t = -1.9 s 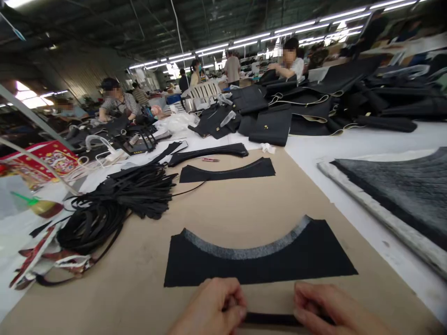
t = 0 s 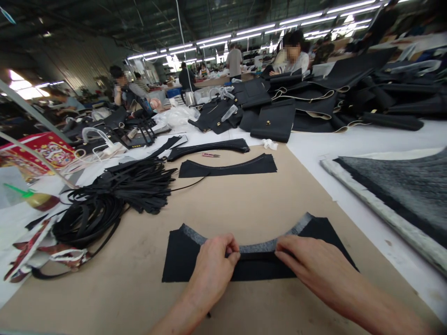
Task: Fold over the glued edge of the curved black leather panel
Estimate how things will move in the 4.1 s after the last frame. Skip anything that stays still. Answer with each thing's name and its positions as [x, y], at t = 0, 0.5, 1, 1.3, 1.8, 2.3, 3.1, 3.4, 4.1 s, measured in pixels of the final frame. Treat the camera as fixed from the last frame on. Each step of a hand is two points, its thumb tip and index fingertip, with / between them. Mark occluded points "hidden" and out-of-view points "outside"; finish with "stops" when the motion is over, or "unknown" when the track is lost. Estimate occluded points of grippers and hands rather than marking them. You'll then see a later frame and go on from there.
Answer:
left hand: [235, 255]/[238, 257] [237, 253]/[241, 257] [237, 252]/[241, 255] [237, 252]/[241, 256] [237, 252]/[241, 255] [234, 252]/[239, 253] [259, 265]/[267, 255] [256, 265]/[267, 254] [268, 262]/[280, 252]
right hand: [282, 247]/[285, 262] [280, 247]/[287, 262] [278, 245]/[285, 260] [278, 245]/[285, 258] [278, 242]/[286, 258] [276, 243]/[282, 254] [292, 239]/[299, 241] [298, 234]/[300, 239] [306, 232]/[308, 225]

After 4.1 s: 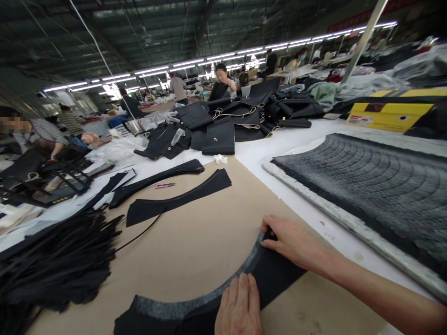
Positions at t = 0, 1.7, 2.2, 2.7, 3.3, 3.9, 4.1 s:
thin black strip: [222, 296] hidden hidden [218, 303] [215, 303] [215, 301] [216, 300]

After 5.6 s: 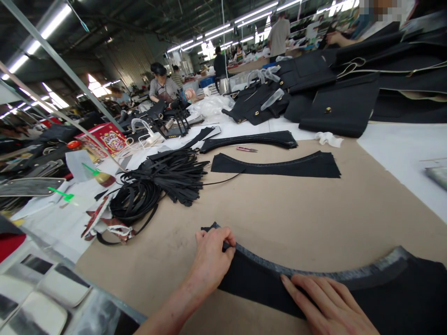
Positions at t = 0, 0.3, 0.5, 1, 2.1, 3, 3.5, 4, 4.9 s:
curved black leather panel: [300, 297] [300, 297] [300, 297] [300, 297] [300, 297] [300, 297] [300, 297] [300, 297] [276, 283]
thin black strip: [300, 280] [300, 280] [301, 280] [300, 283] [283, 275] [282, 277] hidden hidden [268, 275]
left hand: [228, 250]/[234, 250] [229, 249]/[234, 248] [229, 248]/[233, 247] [229, 249]/[230, 242] [215, 235]/[218, 233] [210, 242]/[221, 239] [214, 251]/[211, 245] [205, 233]/[208, 229] [211, 234]/[216, 236]

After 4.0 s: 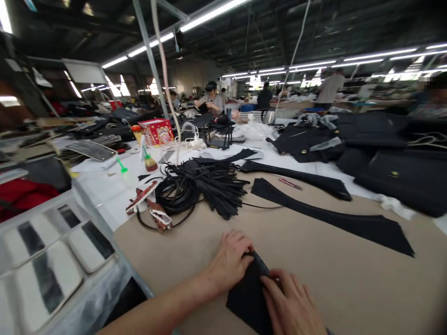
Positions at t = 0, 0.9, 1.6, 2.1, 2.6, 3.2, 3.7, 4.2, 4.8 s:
curved black leather panel: [279, 328] outside outside outside outside outside stops
left hand: [250, 257]/[254, 255] [255, 261]/[262, 266] [255, 264]/[261, 268] [259, 264]/[260, 268] [243, 258]/[257, 267] [242, 270]/[259, 268] [236, 272]/[258, 267] [238, 275]/[254, 269] [237, 277]/[252, 270]
right hand: [274, 293]/[261, 280] [271, 276]/[266, 268] [268, 279]/[265, 274] [268, 284]/[261, 275] [270, 286]/[260, 280] [269, 287]/[255, 265] [269, 283]/[254, 260] [267, 281]/[250, 259] [259, 278]/[254, 251]

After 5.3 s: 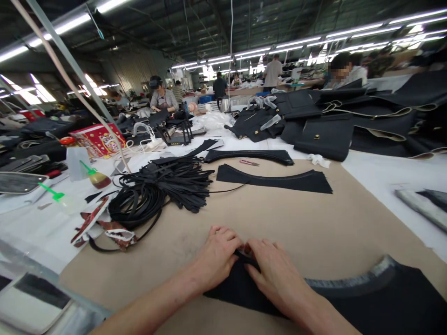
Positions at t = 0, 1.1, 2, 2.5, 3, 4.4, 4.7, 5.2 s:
curved black leather panel: [297, 298] [301, 298] [311, 301] [306, 306] [305, 308] [305, 317] [305, 321] [298, 323]
thin black strip: [299, 288] [303, 287] [311, 289] [305, 293] [304, 294] [304, 301] [304, 304] [296, 307]
left hand: [236, 255]/[245, 253] [236, 264]/[252, 262] [254, 273]/[269, 271] [241, 279]/[261, 273] [261, 281]/[278, 285] [264, 324]/[285, 302] [266, 322]/[282, 300] [263, 299]/[275, 289]
right hand: [251, 262]/[246, 257] [267, 273]/[260, 273] [275, 277]/[271, 280] [283, 287]/[278, 288] [284, 289]/[279, 290] [302, 302]/[303, 312] [305, 303]/[307, 312] [307, 309]/[304, 311]

